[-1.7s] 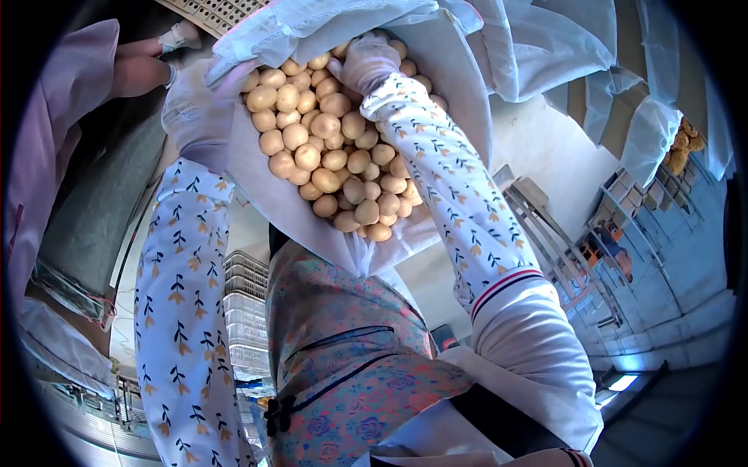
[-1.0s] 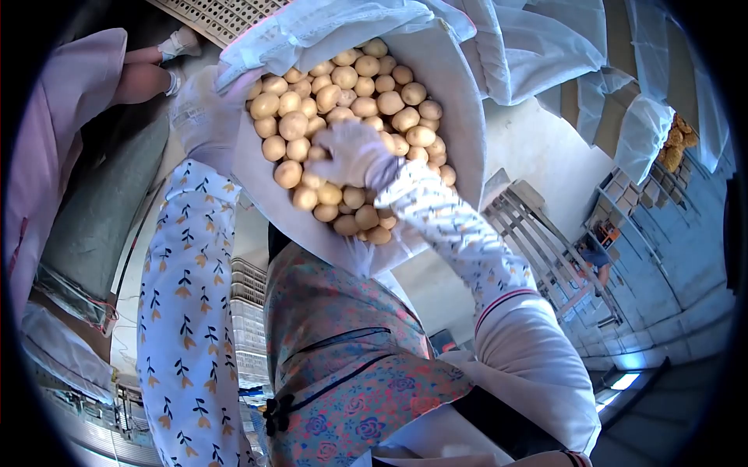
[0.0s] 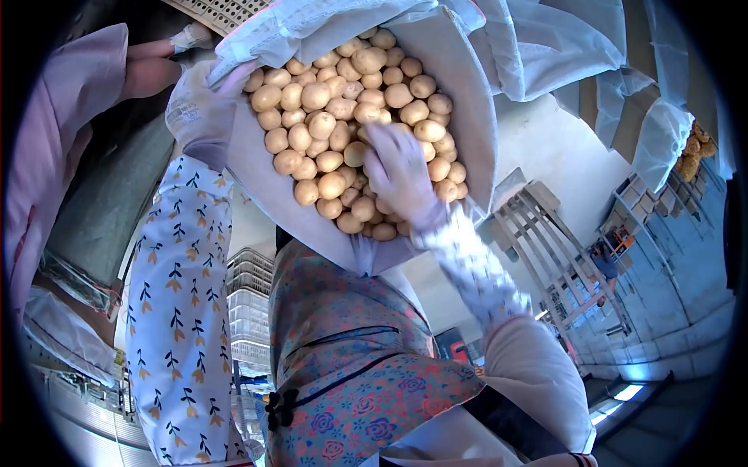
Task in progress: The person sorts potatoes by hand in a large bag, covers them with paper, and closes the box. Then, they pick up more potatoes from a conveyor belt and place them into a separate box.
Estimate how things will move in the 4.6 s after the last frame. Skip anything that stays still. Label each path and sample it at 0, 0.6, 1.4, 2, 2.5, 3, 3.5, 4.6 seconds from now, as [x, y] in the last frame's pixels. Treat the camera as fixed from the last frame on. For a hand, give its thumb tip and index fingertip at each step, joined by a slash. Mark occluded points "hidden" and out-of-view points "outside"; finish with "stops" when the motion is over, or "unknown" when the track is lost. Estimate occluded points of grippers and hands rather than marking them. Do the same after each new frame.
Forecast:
single blemished potato: hidden hidden [355, 189] [366, 298] [362, 360] [341, 355] [376, 367] hidden
left hand: [253, 67]/[220, 67] [250, 67]/[218, 68] [249, 68]/[217, 67] [253, 66]/[216, 58] [317, 334]/[313, 312] [356, 385]/[350, 373] [386, 403]/[385, 402] [369, 340]/[373, 340]
right hand: [371, 154]/[368, 130] [340, 129]/[347, 117] [391, 168]/[347, 159] [363, 297]/[350, 284] [352, 360]/[345, 349] [377, 352]/[363, 338] [312, 376]/[305, 364] [472, 274]/[472, 262]

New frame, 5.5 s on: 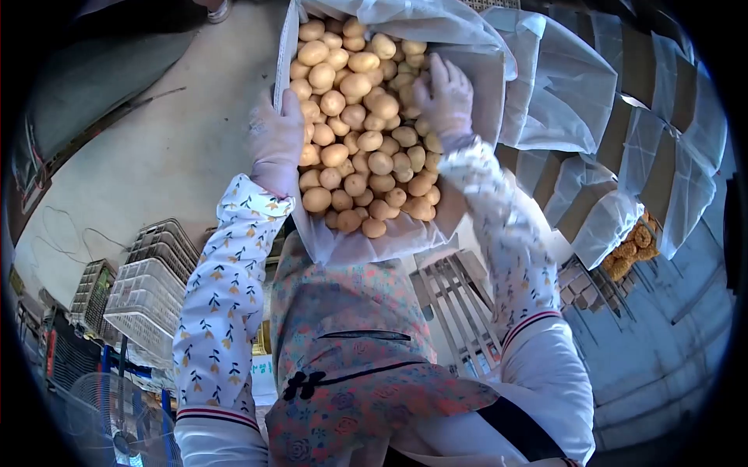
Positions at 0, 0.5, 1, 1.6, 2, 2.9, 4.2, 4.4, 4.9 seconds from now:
left hand: [291, 88]/[279, 92] [301, 62]/[275, 67] [283, 57]/[246, 75] [288, 55]/[257, 61] [279, 60]/[252, 62] [285, 55]/[253, 60] [278, 47]/[255, 61] [284, 49]/[259, 62] [284, 56]/[254, 64]
right hand: [413, 83]/[424, 62] [341, 176]/[339, 153] [367, 203]/[362, 179] [343, 208]/[333, 201] [413, 87]/[416, 68] [445, 198]/[420, 205] [442, 188]/[414, 195] [438, 182]/[416, 186] [436, 165]/[401, 161]

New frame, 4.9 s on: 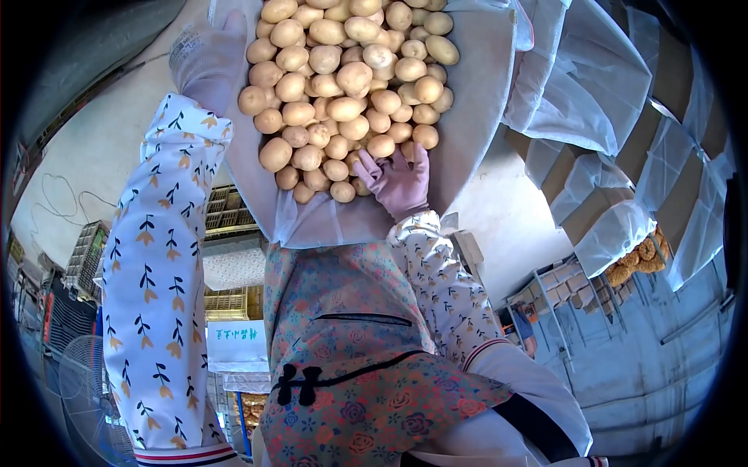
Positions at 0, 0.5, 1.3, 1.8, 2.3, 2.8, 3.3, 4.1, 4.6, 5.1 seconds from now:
lined cardboard box of potatoes: [353, 96] [353, 96] [353, 96] [353, 96] [353, 96] [353, 96] [353, 96] [353, 96] [343, 103] [355, 124]
left hand: [238, 15]/[212, 26] [239, 10]/[217, 20] [234, 7]/[211, 16] [232, 10]/[211, 21] [233, 12]/[209, 19] [233, 12]/[208, 19] [239, 9]/[232, 11] [241, 10]/[227, 10] [264, 202]/[238, 194] [349, 268]/[349, 252]
right hand: [424, 142]/[386, 133] [460, 104]/[405, 83] [397, 169]/[401, 155] [383, 171]/[398, 155] [324, 203]/[355, 147] [324, 170]/[340, 152] [424, 88]/[363, 82] [395, 103]/[404, 87] [323, 223]/[319, 211] [409, 261]/[397, 250]

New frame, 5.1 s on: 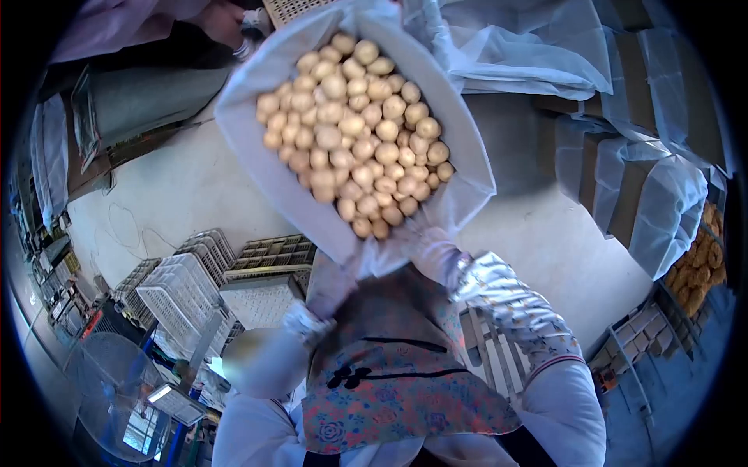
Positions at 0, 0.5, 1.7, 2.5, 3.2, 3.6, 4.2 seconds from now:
lined cardboard box of potatoes: [354, 138] [387, 173] [397, 217] [384, 232] [358, 302] [326, 349] [282, 356]
left hand: [357, 272]/[356, 254] [274, 206]/[256, 204] [290, 185]/[277, 185] [299, 208]/[287, 208] [289, 303]/[290, 296] [303, 359]/[311, 350] [305, 385]/[313, 373]
right hand: [409, 251]/[397, 242] [498, 199]/[513, 182] [444, 128]/[437, 132] [466, 181]/[458, 183] [377, 195]/[376, 200] [262, 298]/[265, 296] [216, 313]/[223, 317]

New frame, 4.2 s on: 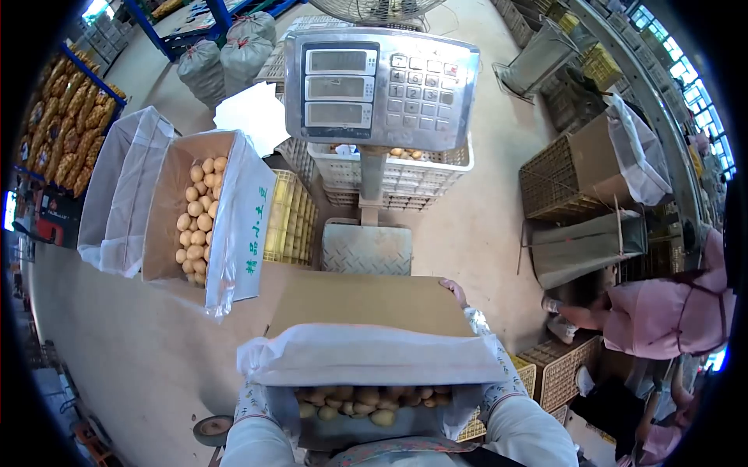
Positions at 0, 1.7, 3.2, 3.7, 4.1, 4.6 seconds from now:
lined cardboard box of potatoes: [372, 362] [360, 305] stops
handful of potatoes: hidden hidden [294, 374] [286, 372] [219, 351] [92, 203]
left hand: [266, 332]/[271, 334] [264, 417]/[274, 432] [282, 339]/[318, 352] [260, 342]/[298, 346] [170, 314]/[196, 316] [85, 246]/[100, 238]
right hand: [442, 280]/[430, 284] [462, 424]/[460, 414] [326, 358]/[348, 326] [350, 317]/[358, 314] [169, 361]/[169, 332] [85, 315]/[79, 288]

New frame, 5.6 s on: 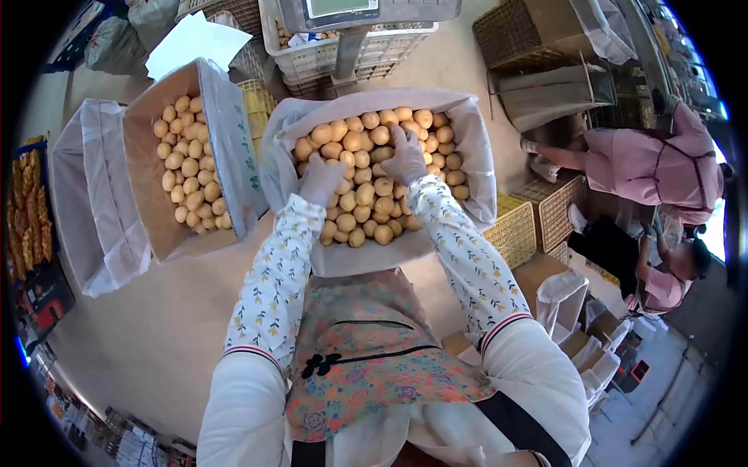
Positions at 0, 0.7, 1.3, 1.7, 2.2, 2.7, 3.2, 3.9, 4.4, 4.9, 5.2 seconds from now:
handful of potatoes: hidden hidden [347, 162] [331, 183] [54, 232] hidden hidden hidden hidden hidden hidden
left hand: [343, 161]/[323, 152] [338, 127]/[337, 150] [342, 145]/[344, 140] [309, 179]/[313, 164] [51, 259]/[63, 238] [152, 220]/[131, 208] [334, 252]/[331, 256] [235, 277]/[229, 268] [144, 81]/[140, 76] [216, 62]/[201, 49] [223, 57]/[208, 49]
right hand: [383, 157]/[390, 125] [375, 124]/[380, 124] [351, 139]/[355, 142] [327, 178]/[339, 163] [46, 275]/[33, 245] [371, 232]/[384, 214] [386, 208]/[402, 172] [373, 244]/[381, 234] [251, 140]/[278, 130] [273, 141]/[292, 130] [273, 139]/[288, 127]

